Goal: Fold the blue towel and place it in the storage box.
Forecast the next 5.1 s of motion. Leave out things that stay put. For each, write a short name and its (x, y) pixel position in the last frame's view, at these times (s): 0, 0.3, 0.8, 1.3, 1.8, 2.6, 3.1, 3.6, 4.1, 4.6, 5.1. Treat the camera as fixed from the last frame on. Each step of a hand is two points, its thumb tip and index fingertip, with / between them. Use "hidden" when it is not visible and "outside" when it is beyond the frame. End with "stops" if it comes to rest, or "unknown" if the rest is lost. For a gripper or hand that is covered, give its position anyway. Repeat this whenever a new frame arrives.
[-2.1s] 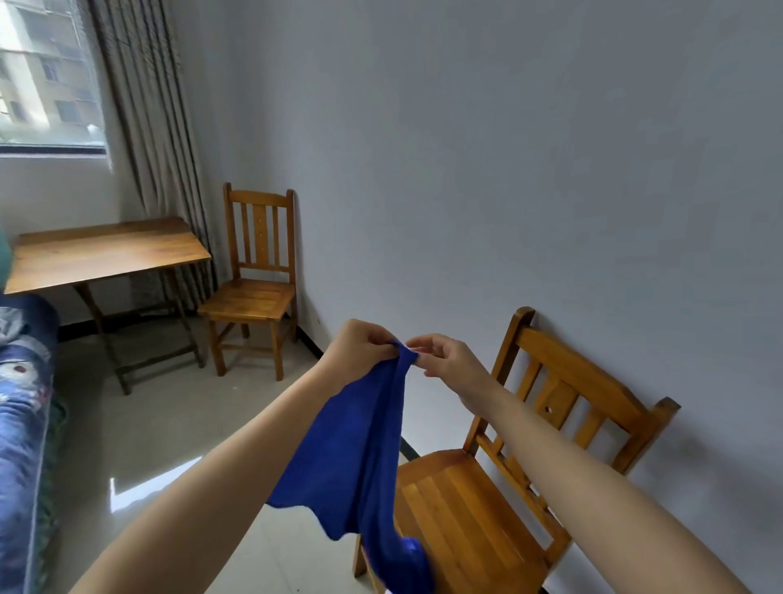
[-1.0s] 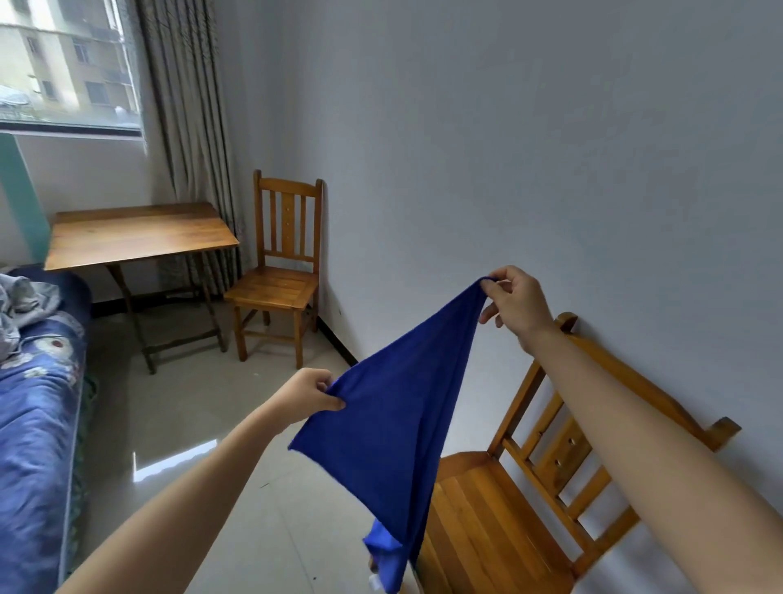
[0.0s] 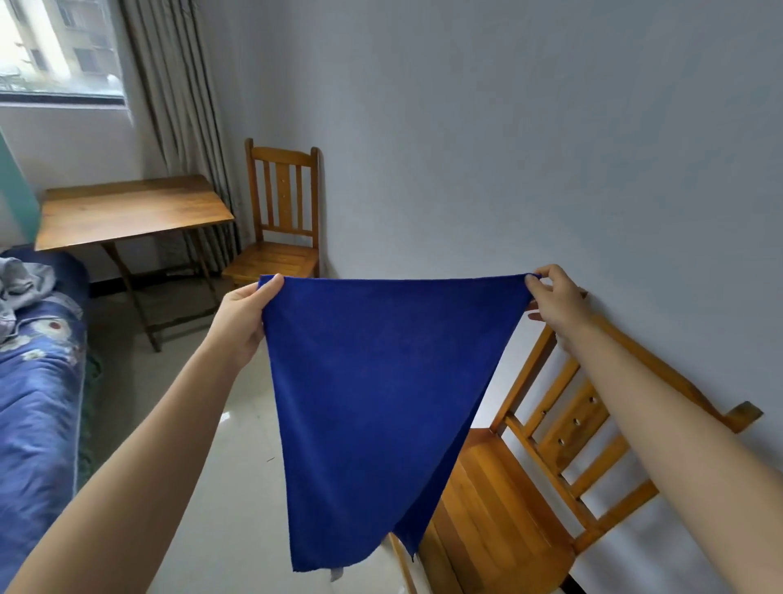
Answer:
blue towel: (377, 410) (427, 372) (520, 300) (591, 435) outside (555, 538) (501, 537) (489, 543) (487, 549) (489, 547) (502, 474)
left hand: (284, 276)/(292, 284) (338, 225)/(343, 231) (424, 205)/(445, 211) (491, 408)/(504, 417) (515, 591)/outside (468, 529)/(469, 533) (425, 506)/(417, 508) (411, 498)/(414, 500) (412, 507)/(402, 491) (415, 510)/(413, 509) (444, 479)/(426, 481)
right hand: (530, 275)/(524, 272) (557, 226)/(554, 226) (616, 197)/(611, 199) (661, 347)/(658, 349) (688, 492)/(683, 494) (607, 483)/(607, 487) (541, 479)/(540, 483) (522, 474)/(521, 479) (520, 489)/(514, 470) (522, 485)/(519, 481) (557, 436)/(557, 434)

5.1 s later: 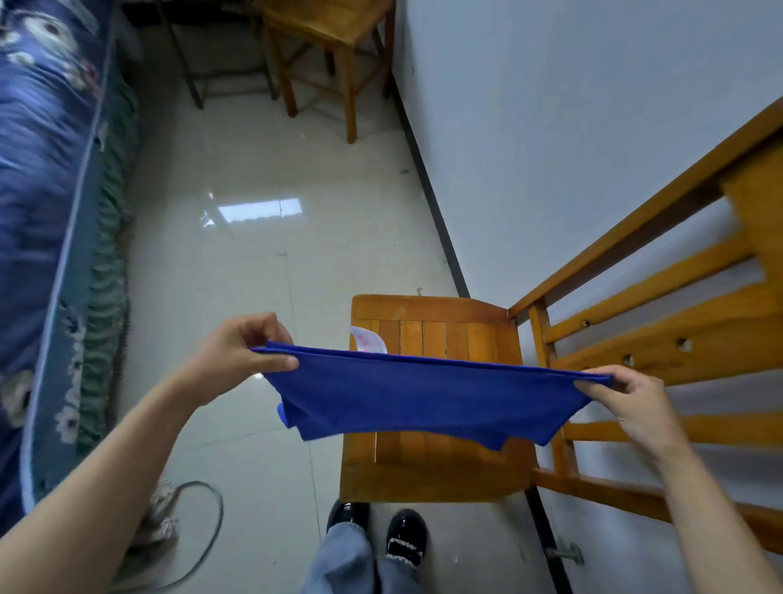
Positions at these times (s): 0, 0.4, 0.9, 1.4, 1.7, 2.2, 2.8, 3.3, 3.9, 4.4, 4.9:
blue towel: (422, 396) (414, 318) (429, 313) (439, 389) (427, 431) (425, 410) (422, 413) (410, 410) (394, 415) (396, 408) (353, 343)
left hand: (301, 370)/(274, 360) (247, 276)/(222, 278) (291, 226)/(266, 216) (324, 409)/(302, 398) (328, 438)/(323, 439) (346, 360)/(343, 352) (354, 512)/(365, 471) (358, 429)/(356, 414) (373, 459)/(361, 414) (358, 454)/(374, 429) (298, 402)/(314, 366)
right hand: (573, 374)/(572, 371) (616, 302)/(598, 294) (624, 242)/(620, 239) (574, 408)/(572, 418) (527, 446)/(525, 454) (518, 385)/(520, 385) (501, 452)/(503, 458) (433, 425)/(439, 419) (409, 499)/(411, 459) (433, 444)/(422, 437) (418, 350)/(395, 343)

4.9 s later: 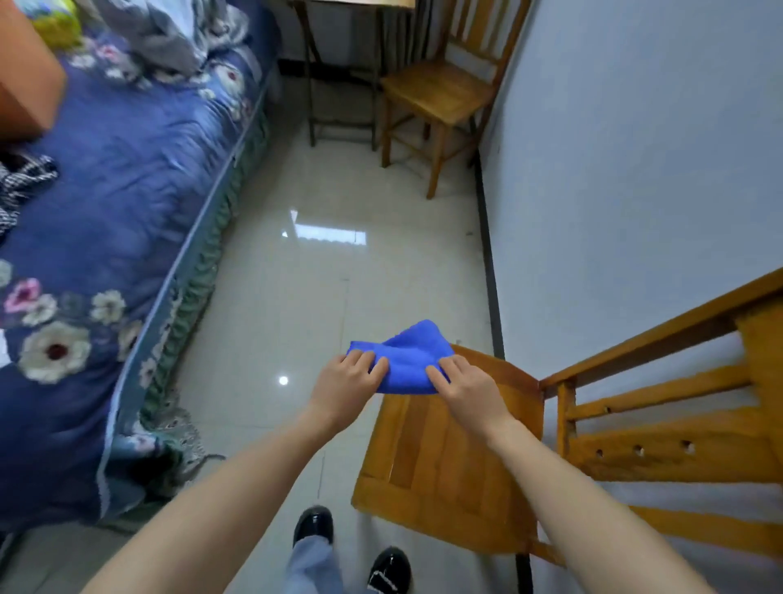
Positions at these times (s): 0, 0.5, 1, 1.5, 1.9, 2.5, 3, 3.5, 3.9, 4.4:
blue towel: (404, 361) (146, 123) outside outside outside outside outside outside outside outside
left hand: (349, 396)/(371, 371) (86, 175)/(82, 123) outside outside outside outside outside outside outside outside
right hand: (454, 381)/(437, 370) (211, 111)/(182, 105) outside outside outside outside outside outside outside outside

